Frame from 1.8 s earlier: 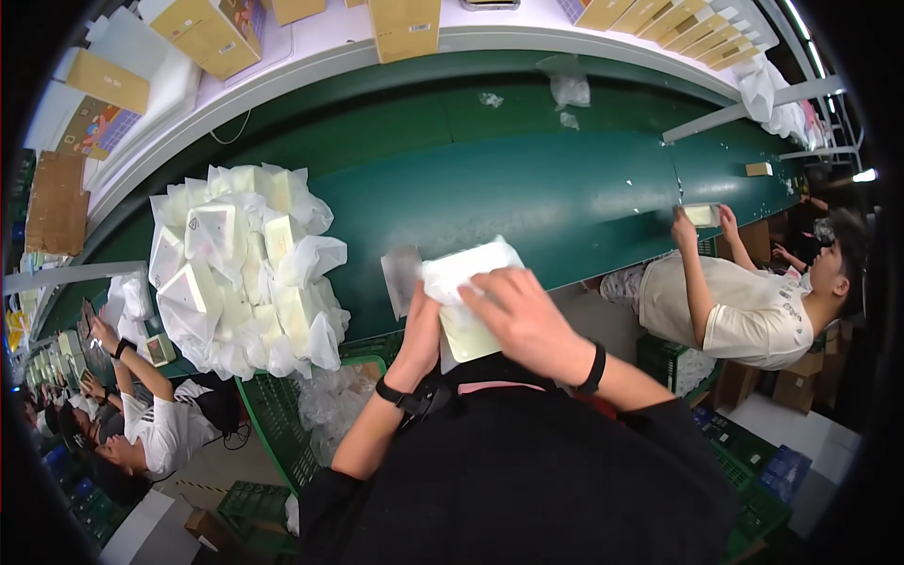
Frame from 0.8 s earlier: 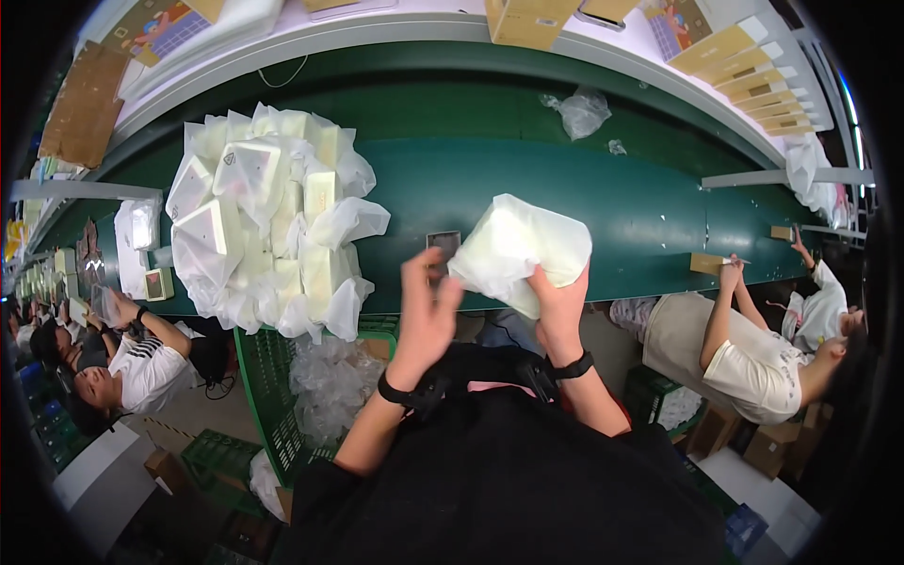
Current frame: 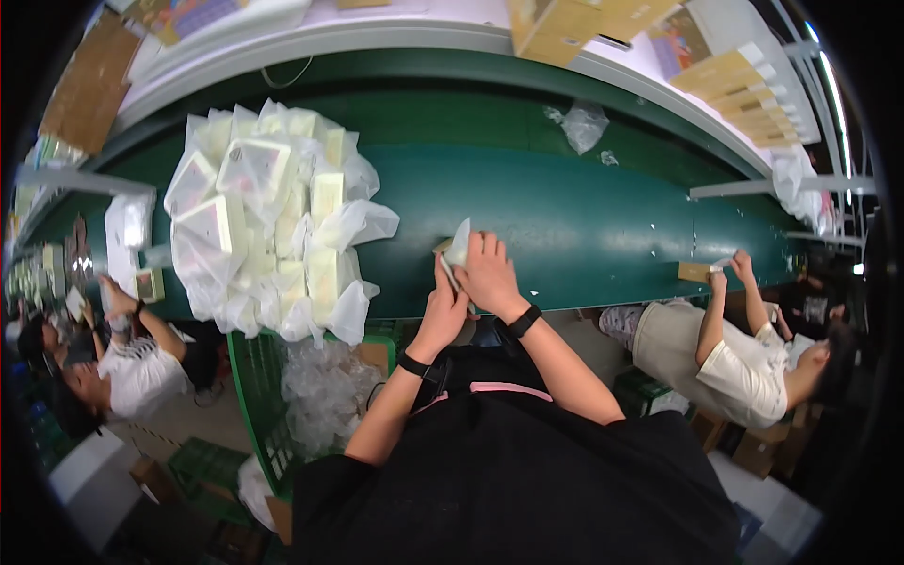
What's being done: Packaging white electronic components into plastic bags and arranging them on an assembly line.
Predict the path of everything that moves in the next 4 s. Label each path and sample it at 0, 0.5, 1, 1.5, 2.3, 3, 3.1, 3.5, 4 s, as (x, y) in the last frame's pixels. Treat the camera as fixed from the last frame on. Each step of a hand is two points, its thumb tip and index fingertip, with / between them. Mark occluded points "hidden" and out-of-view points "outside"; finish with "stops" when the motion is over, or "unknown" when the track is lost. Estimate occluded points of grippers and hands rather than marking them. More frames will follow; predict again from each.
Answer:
white component in plastic bag: (460, 247) (451, 270) (555, 261) hidden hidden hidden hidden hidden hidden
yellow carton with white flaps: (448, 261) (448, 284) (560, 272) (668, 240) (689, 268) stops
left hand: (463, 288)/(439, 256) (449, 293)/(439, 271) (560, 271)/(556, 265) (514, 315)/(503, 321) (499, 361)/(490, 350) (423, 396)/(424, 395) (427, 396)/(426, 394) (450, 342)/(441, 323) (484, 396)/(481, 374)
right hand: (460, 272)/(473, 234) (449, 265)/(465, 241) (570, 259)/(564, 269) (673, 234)/(668, 241) (527, 368)/(525, 363) stops

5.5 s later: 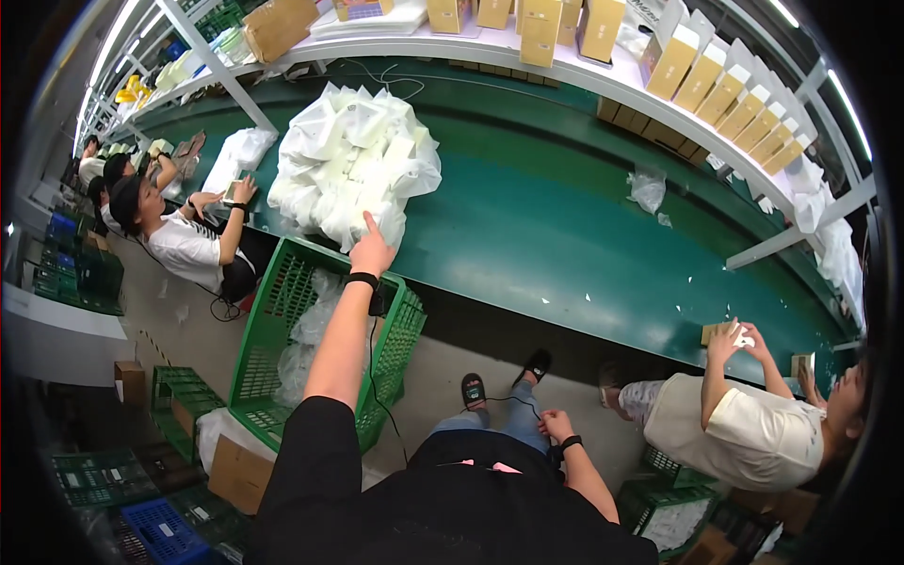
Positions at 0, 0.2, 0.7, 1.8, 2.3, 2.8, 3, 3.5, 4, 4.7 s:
left hand: (388, 249)/(359, 210) (388, 252)/(359, 212) (370, 252)/(348, 212) (367, 220)/(348, 190) (450, 430)/(443, 430) (482, 431)/(482, 416) (467, 417)/(449, 423) (544, 427)/(534, 432) (596, 440)/(587, 440) (586, 456)/(582, 456)
right hand: (543, 413)/(538, 414) (543, 412)/(539, 413) (529, 402)/(527, 406) (528, 385)/(524, 386) (539, 422)/(544, 421) (510, 439)/(505, 442) (574, 432)/(563, 430) (579, 505)/(574, 509) (574, 510)/(571, 510) (630, 479)/(626, 483)

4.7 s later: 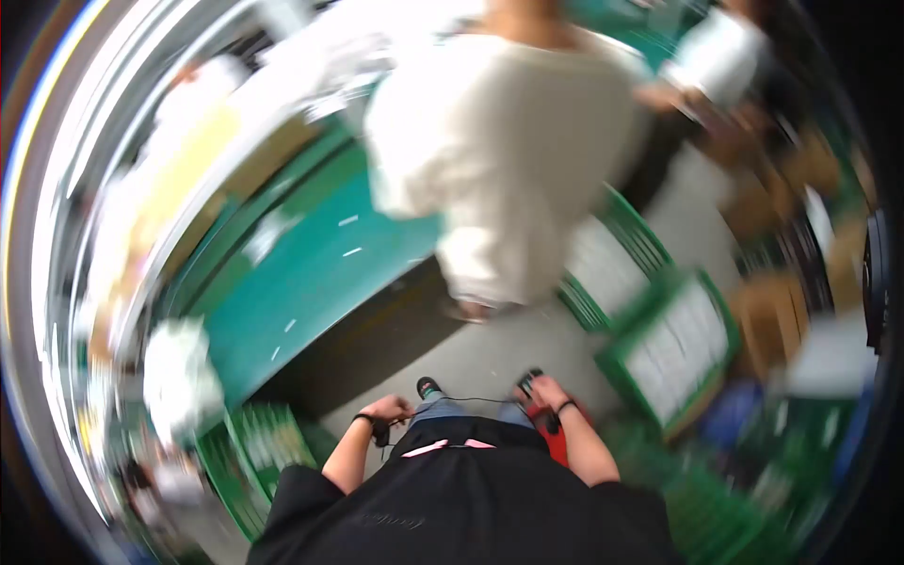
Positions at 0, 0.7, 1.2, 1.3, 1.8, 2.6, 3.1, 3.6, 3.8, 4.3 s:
yellow carton with white flaps: (120, 291) (120, 291) (120, 278) (117, 282) (216, 311) (386, 351) (346, 310) (291, 289) stops
left hand: (407, 418)/(409, 420) (266, 385)/(264, 378) (135, 274)/(121, 291) (133, 282)/(124, 301) (228, 336)/(224, 315) (356, 344)/(346, 351) (315, 308)/(317, 312) (282, 286)/(284, 295) (283, 275)/(280, 282) (349, 413)/(349, 416)
right hand: (524, 383)/(523, 390) (354, 359)/(357, 361) (252, 305)/(252, 307) (248, 305)/(248, 307) (228, 314)/(220, 273) (430, 386)/(442, 369) (541, 398)/(540, 398) (479, 400)/(479, 399) (458, 405)/(459, 404) (470, 423)/(476, 423)

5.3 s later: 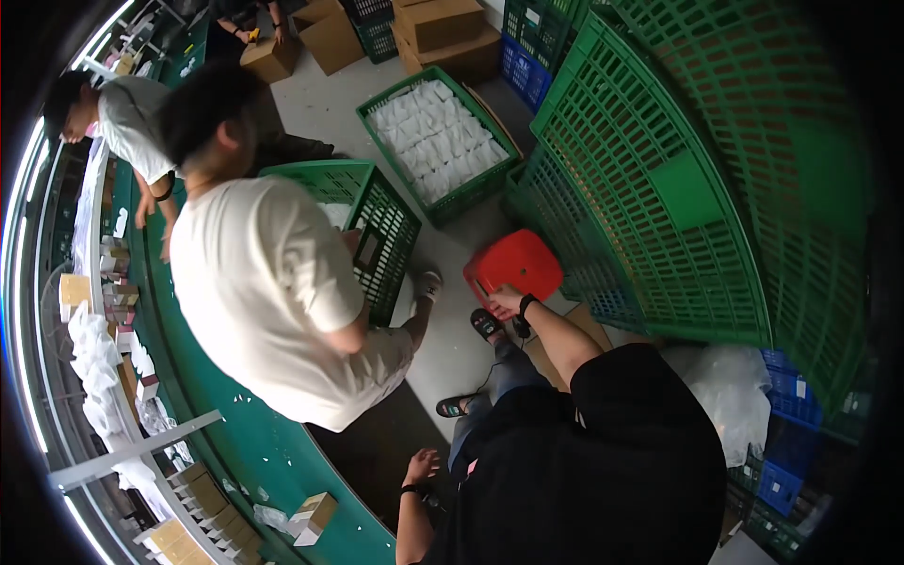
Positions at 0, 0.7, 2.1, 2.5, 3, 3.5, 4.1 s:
red plastic stool: (514, 268) (521, 283) (532, 301) (535, 303) (535, 303) (543, 306) (532, 305)
green crate of white bags: (346, 233) (346, 233) (346, 233) (346, 233) (418, 145) (412, 149) (393, 160)
left hand: (430, 450)/(435, 448) (461, 410)/(459, 407) (457, 203)/(462, 201) (442, 197)/(452, 196) (441, 183)/(443, 174) (436, 204)/(434, 197) (408, 226)/(406, 228)
right hand: (488, 295)/(488, 298) (492, 297)/(490, 266) (518, 326)/(522, 294) (520, 326)/(525, 294) (519, 327)/(526, 295) (525, 328)/(532, 295) (511, 346)/(519, 326)

